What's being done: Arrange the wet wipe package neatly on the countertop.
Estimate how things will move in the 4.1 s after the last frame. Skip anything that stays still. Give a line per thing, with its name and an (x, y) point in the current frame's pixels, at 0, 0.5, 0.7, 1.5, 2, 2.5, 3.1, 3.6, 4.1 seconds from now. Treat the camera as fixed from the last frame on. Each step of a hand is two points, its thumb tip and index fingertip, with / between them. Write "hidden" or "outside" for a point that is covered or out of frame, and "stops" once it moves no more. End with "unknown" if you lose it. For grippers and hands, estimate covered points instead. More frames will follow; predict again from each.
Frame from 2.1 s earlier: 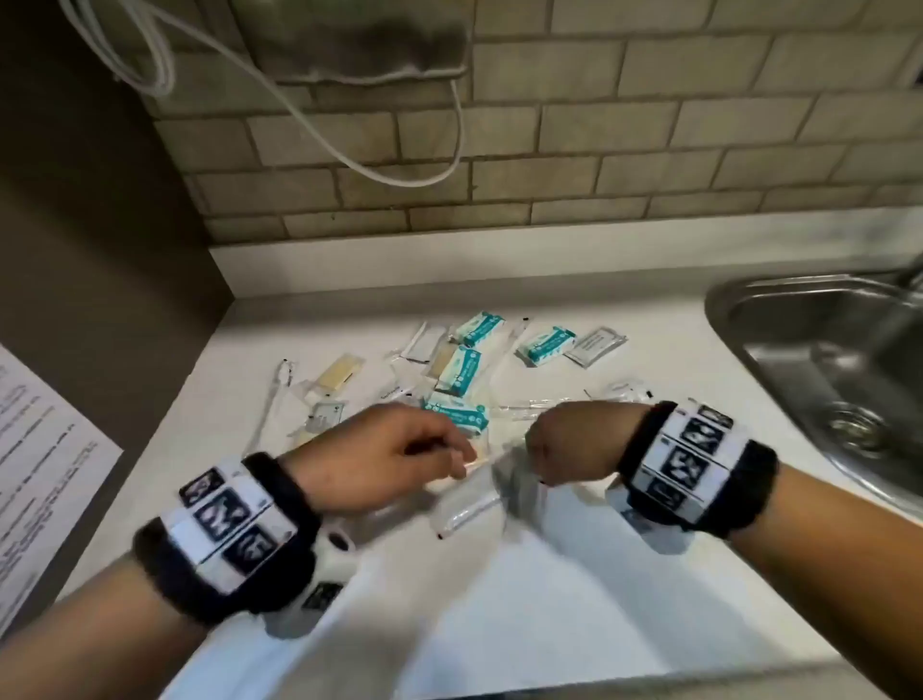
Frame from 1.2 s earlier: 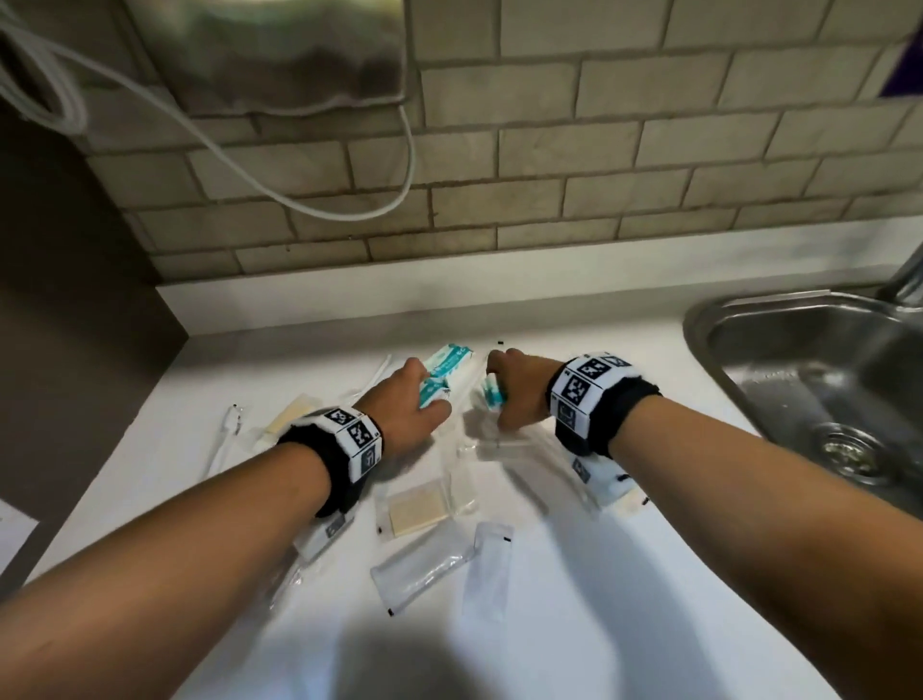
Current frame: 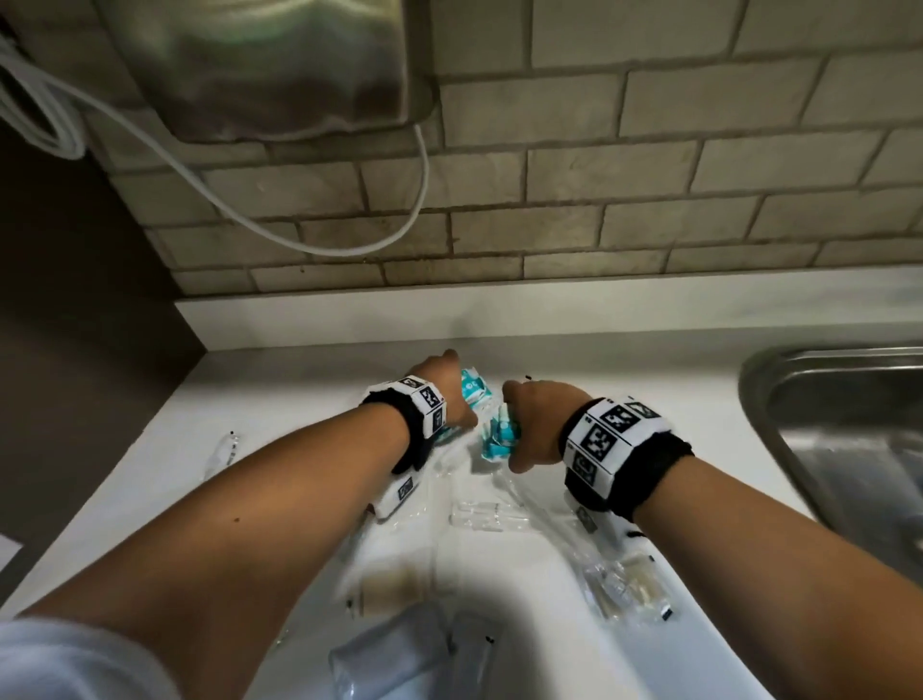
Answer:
teal wet wipe pack: (502, 429) (346, 483) (250, 471) (182, 432) (165, 430) (185, 413) (163, 448) (151, 447) (144, 448)
teal wet wipe pack: (496, 447) (329, 499) (232, 484) (171, 442) (157, 460) (160, 466) (160, 466) (157, 471) (165, 466)
teal wet wipe pack: (476, 387) (247, 407) (193, 436) (222, 474) (195, 503) (152, 497) (179, 496) (203, 494) (212, 488)
teal wet wipe pack: (470, 397) (232, 423) (175, 450) (202, 493) (167, 530) (142, 556) (139, 548) (164, 539) (164, 539)
teal wet wipe pack: hidden hidden hidden hidden (191, 545) (153, 571) (129, 594) (133, 586) (133, 586)
left hand: (478, 420)/(454, 376) (238, 453)/(228, 422) (183, 472)/(154, 439) (176, 518)/(209, 466) (151, 573)/(169, 513) (145, 608)/(143, 540) (148, 591)/(173, 518) (167, 489)/(143, 488) (174, 493)/(167, 456)
right hand: (509, 463)/(507, 412) (376, 504)/(382, 474) (290, 486)/(301, 457) (220, 453)/(242, 412) (180, 455)/(207, 408) (215, 426)/(232, 389) (205, 446)/(216, 434) (185, 455)/(204, 433) (191, 455)/(208, 454)

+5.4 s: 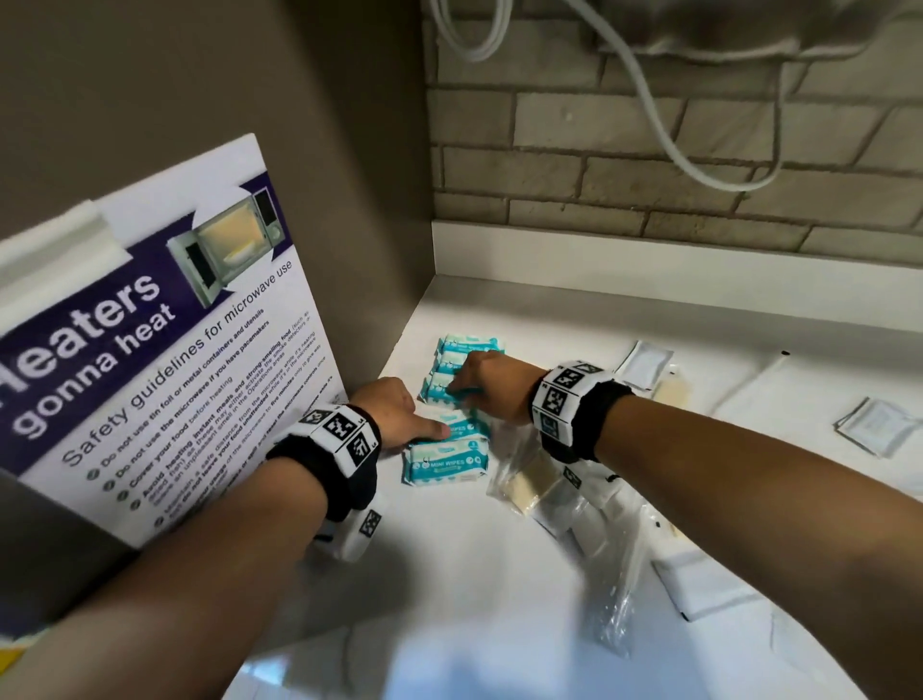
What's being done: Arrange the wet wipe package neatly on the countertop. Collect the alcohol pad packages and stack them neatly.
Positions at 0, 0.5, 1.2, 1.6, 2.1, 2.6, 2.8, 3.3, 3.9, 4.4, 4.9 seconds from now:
white alcohol pad sachet: (643, 365) (643, 365) (643, 365) (643, 365) (643, 365) (643, 365) (643, 365) (643, 365) (643, 365) (657, 363) (715, 354)
white alcohol pad sachet: (705, 582) (705, 582) (705, 582) (705, 582) (705, 582) (705, 582) (705, 582) (705, 582) (705, 582) (705, 582) (725, 526)
left hand: (455, 430)/(414, 426) (453, 431)/(420, 408) (441, 491)/(419, 408) (438, 483)/(420, 413) (437, 476)/(417, 410) (436, 478)/(422, 410) (437, 478)/(422, 407) (437, 480)/(426, 412) (615, 361)/(599, 343) (665, 377)/(638, 350) (683, 350)/(700, 343)
right hand: (461, 399)/(449, 391) (454, 403)/(446, 390) (456, 411)/(443, 385) (457, 410)/(444, 385) (450, 396)/(450, 378) (458, 377)/(472, 364) (456, 375)/(468, 361) (458, 376)/(465, 359) (686, 470)/(660, 443) (750, 603)/(724, 569) (730, 512)/(761, 527)

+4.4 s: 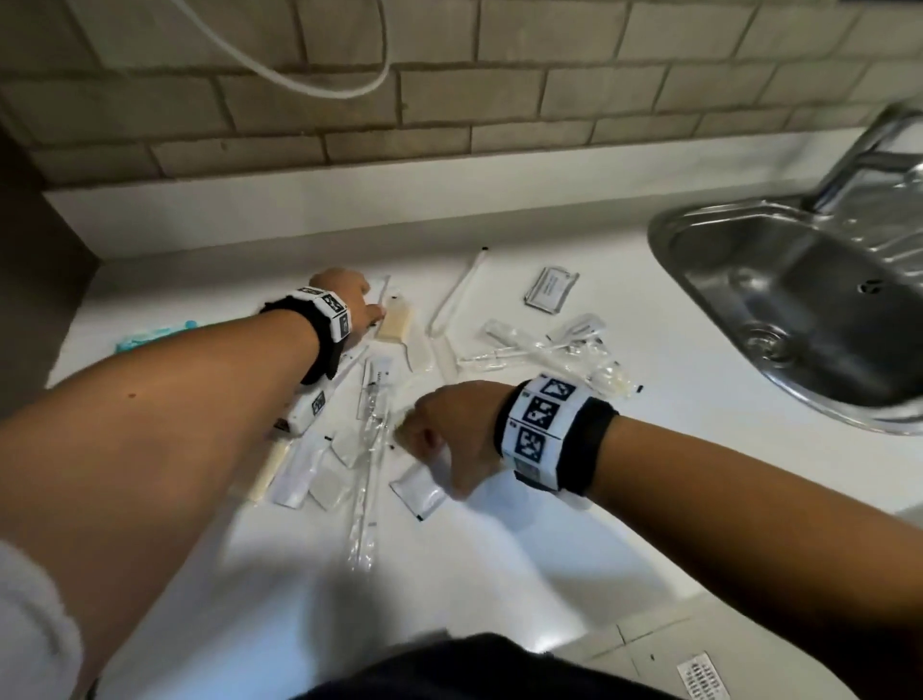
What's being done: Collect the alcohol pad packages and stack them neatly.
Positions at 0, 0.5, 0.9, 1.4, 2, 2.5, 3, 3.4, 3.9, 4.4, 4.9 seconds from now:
white alcohol pad sachet: (374, 293) (411, 269) (510, 277) (573, 275) (526, 285) (482, 318) (383, 303) (420, 355) (410, 393) (400, 424) (394, 426)
white alcohol pad sachet: (421, 488) (424, 430) (565, 220) (625, 216) (565, 235) (514, 257) (469, 262) (452, 281) (469, 390) (419, 405) (392, 424)
white alcohol pad sachet: (549, 289) (549, 289) (549, 289) (570, 280) (516, 303) (474, 331) (432, 333) (422, 355) hidden hidden hidden
left hand: (385, 304)/(360, 284) (385, 274)/(400, 263) (492, 274)/(503, 262) (571, 298)/(553, 272) (518, 293)/(501, 248) (457, 303)/(453, 295) (363, 296)/(377, 302) (437, 352)/(442, 339) (392, 397)/(414, 377) (376, 420)/(413, 391) (417, 428)/(400, 399)
right hand: (462, 480)/(443, 462) (435, 413)/(459, 414) (543, 223)/(577, 245) (592, 210)/(615, 243) (542, 228)/(557, 252) (483, 283)/(498, 291) (441, 294)/(461, 291) (422, 313)/(449, 306) (469, 422)/(472, 362) (437, 412)/(421, 375) (401, 459)/(401, 392)

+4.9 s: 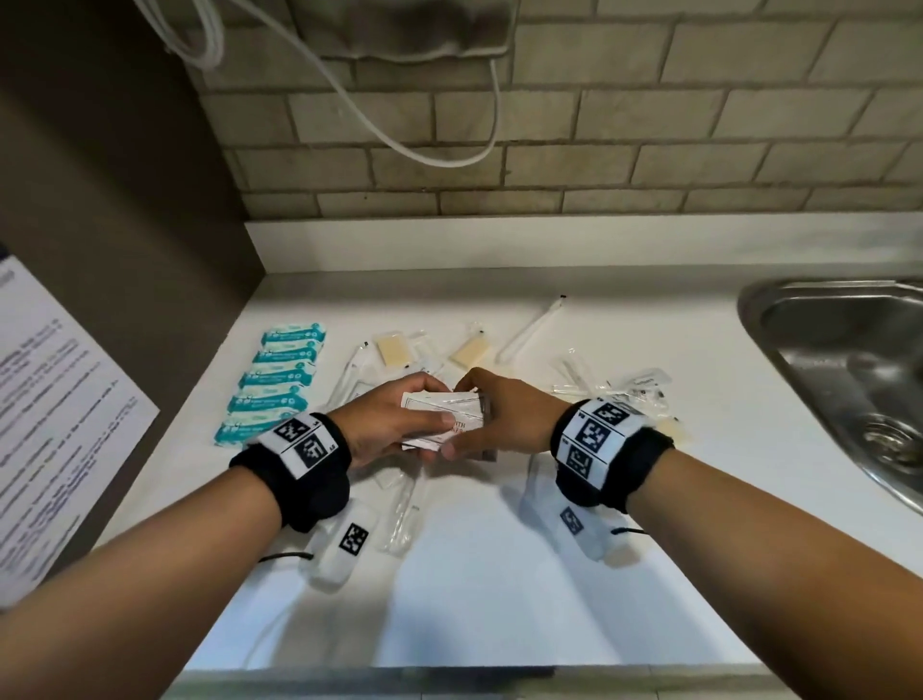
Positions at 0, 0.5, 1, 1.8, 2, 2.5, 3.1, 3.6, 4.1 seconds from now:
white alcohol pad sachet: (441, 419) (321, 337) (277, 343) (350, 341) (339, 340) (343, 320) (288, 341) (320, 342) (382, 338)
white alcohol pad sachet: hidden hidden (346, 423) (376, 420) (389, 391) (343, 314) hidden hidden hidden
wrapped yellow sponge: (394, 351) (394, 351) (394, 351) (394, 351) (394, 351) (394, 351) (394, 351) (448, 395) (503, 441)
wrapped yellow sponge: (470, 349) (470, 349) (470, 349) (470, 349) (470, 349) (470, 349) (470, 349) (470, 349) (511, 337)
long clear-wrapped toothbrush: (405, 505) (405, 505) (405, 505) (405, 505) (405, 505) (405, 505) (405, 505) (405, 505) (532, 503)
clear-wrapped white toothbrush: (348, 374) (348, 374) (348, 374) (348, 374) (348, 374) (348, 374) (348, 374) (348, 374) (473, 413)
flat translucent white packet: hidden (332, 443) (332, 443) (332, 443) (332, 443) hidden hidden hidden (527, 472)
left hand: (461, 426)/(454, 403) (322, 330)/(311, 307) (275, 334)/(260, 315) (333, 340)/(340, 314) (322, 344)/(329, 309) (306, 291)/(338, 295) (280, 326)/(283, 314) (314, 327)/(316, 317) (380, 321)/(381, 310)
right hand: (444, 450)/(457, 399) (406, 412)/(404, 348) (363, 418)/(366, 388) (407, 436)/(406, 409) (411, 408)/(411, 389) (353, 319)/(365, 295) (333, 416)/(333, 361) (364, 455)/(359, 401) (488, 418)/(473, 392)

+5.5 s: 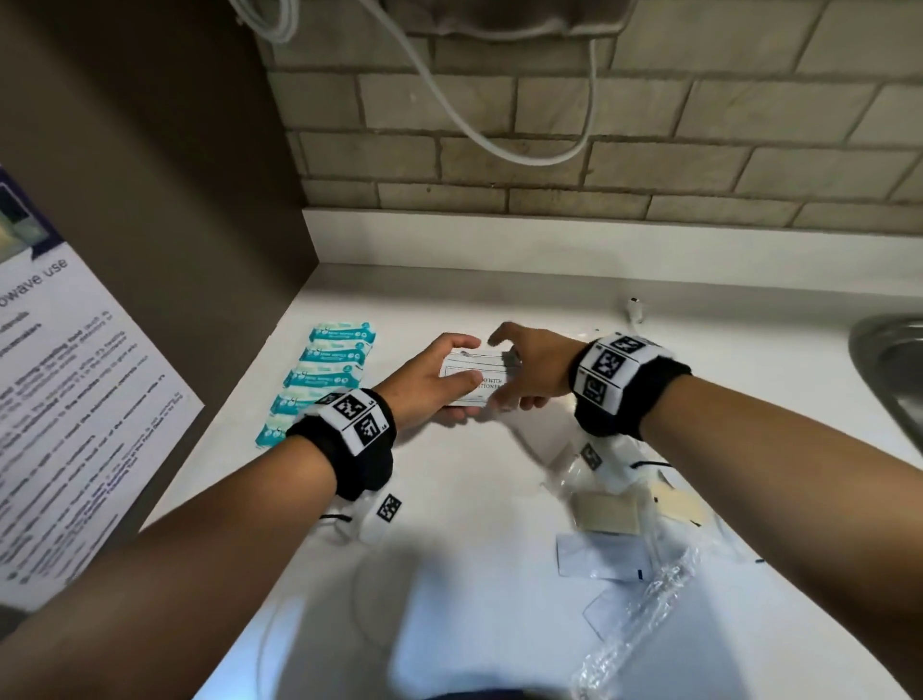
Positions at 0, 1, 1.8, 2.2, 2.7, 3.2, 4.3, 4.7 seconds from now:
white alcohol pad sachet: (477, 378) (482, 417) (483, 421) (472, 375) (444, 336) (441, 335) (446, 338) (465, 336)
left hand: (479, 379)/(482, 347) (464, 442)/(466, 410) (462, 433)/(465, 413) (451, 382)/(438, 364) (429, 337)/(417, 339) (434, 336)/(419, 322) (432, 362)/(437, 335) (470, 341)/(465, 297)
right hand: (494, 407)/(490, 351) (503, 431)/(501, 415) (512, 430)/(508, 413) (499, 392)/(498, 367) (470, 351)/(474, 352) (455, 344)/(467, 313) (464, 359)/(465, 335) (521, 371)/(516, 339)

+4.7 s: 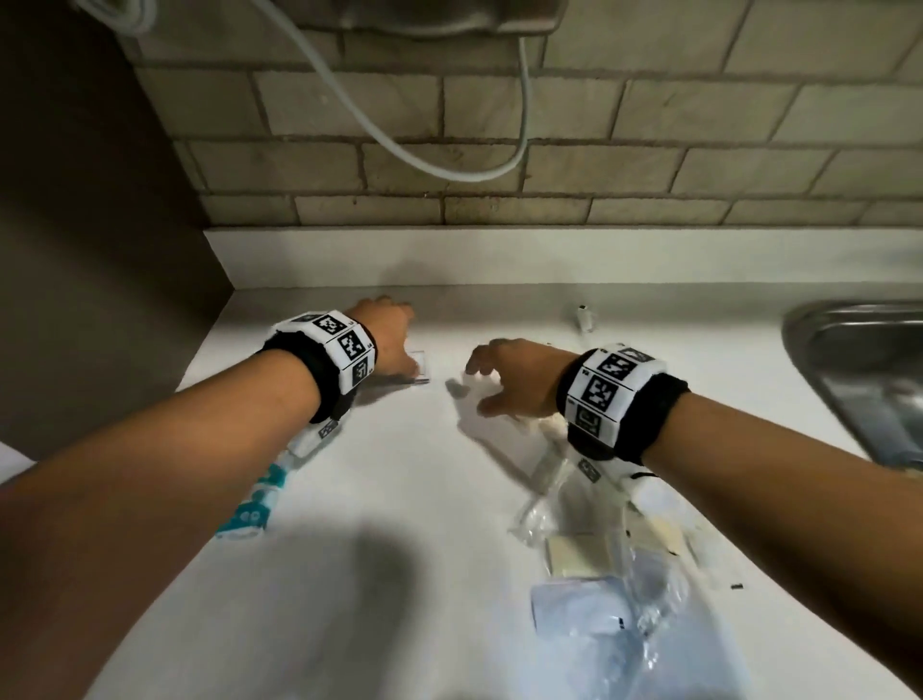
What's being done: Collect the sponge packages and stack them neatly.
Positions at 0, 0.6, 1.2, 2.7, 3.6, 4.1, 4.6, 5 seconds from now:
white alcohol pad sachet: (412, 368) (394, 369) stops
wrapped yellow sponge: (656, 534) (656, 534) (656, 534) (614, 436) (456, 434) (434, 429) (407, 502) (395, 508)
wrapped yellow sponge: (580, 556) (569, 557) (725, 483) (691, 416) hidden hidden hidden hidden
wrapped yellow sponge: hidden hidden (642, 396) (605, 430) (452, 429) (432, 425) (406, 497) (395, 503)
wrapped yellow sponge: hidden hidden hidden hidden (522, 419) (500, 405) (412, 488) (395, 504)
left hand: (419, 373)/(408, 322) (588, 380)/(563, 345) (634, 402)/(645, 365) (614, 445)/(624, 433) (454, 416)/(456, 386) (436, 415)/(435, 387) (410, 478)/(417, 457) (400, 549)/(395, 463)
right hand: (478, 408)/(468, 369) (593, 586)/(598, 544) (737, 513)/(708, 465) (696, 461)/(693, 398) (532, 453)/(521, 397) (513, 432)/(512, 386) (438, 519)/(422, 474) (420, 521)/(416, 479)

